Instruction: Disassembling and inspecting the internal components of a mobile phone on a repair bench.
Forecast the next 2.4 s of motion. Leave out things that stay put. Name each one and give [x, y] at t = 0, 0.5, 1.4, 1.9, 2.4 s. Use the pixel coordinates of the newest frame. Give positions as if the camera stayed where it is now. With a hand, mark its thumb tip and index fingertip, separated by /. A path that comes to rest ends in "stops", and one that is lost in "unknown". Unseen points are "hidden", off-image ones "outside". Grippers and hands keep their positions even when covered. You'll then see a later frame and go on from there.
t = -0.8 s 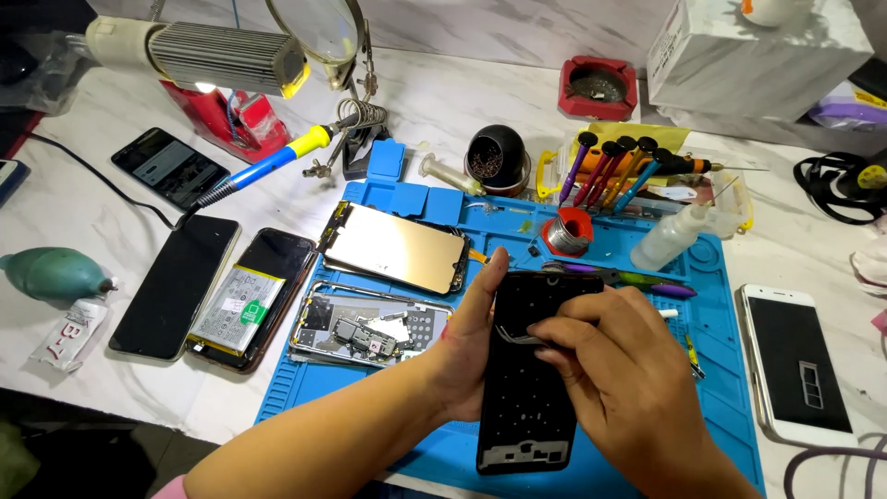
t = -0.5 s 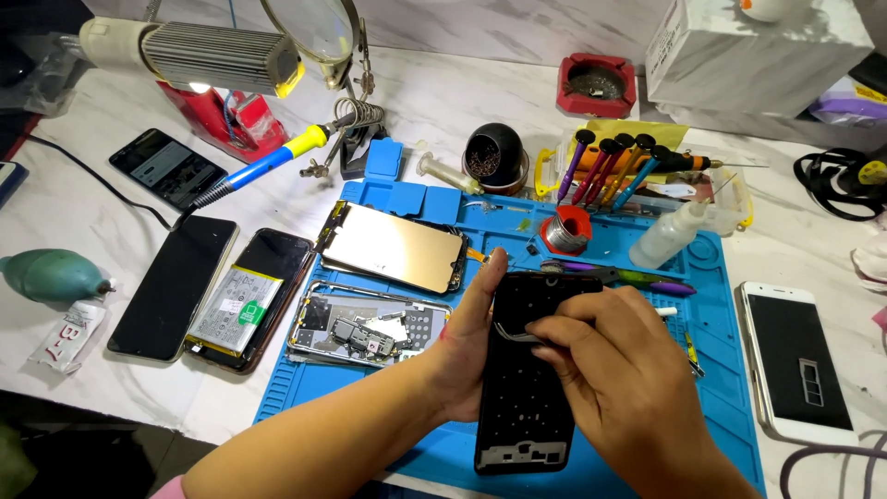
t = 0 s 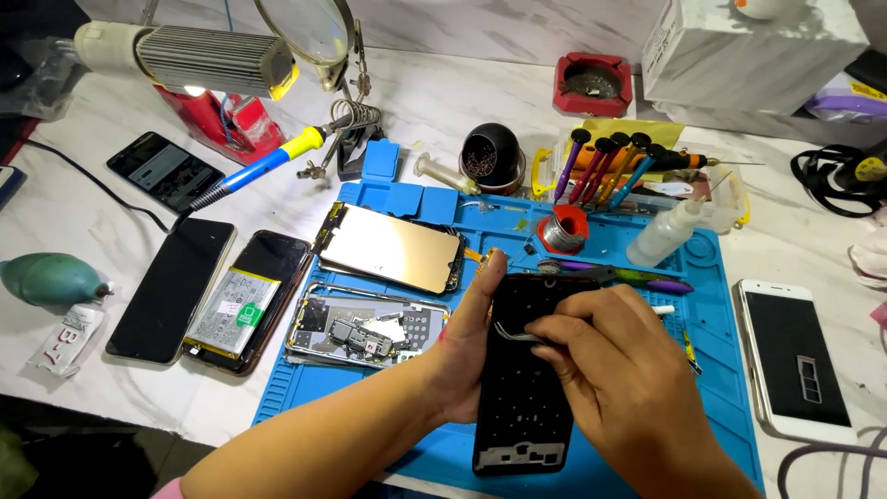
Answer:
curved metal tweezers: [524, 337] [528, 329] [525, 333] [533, 314] [528, 332]
right hand: [543, 340]/[536, 328] [543, 331]/[540, 316] [540, 337]/[537, 321] [543, 317]/[541, 304] [542, 335]/[553, 325]

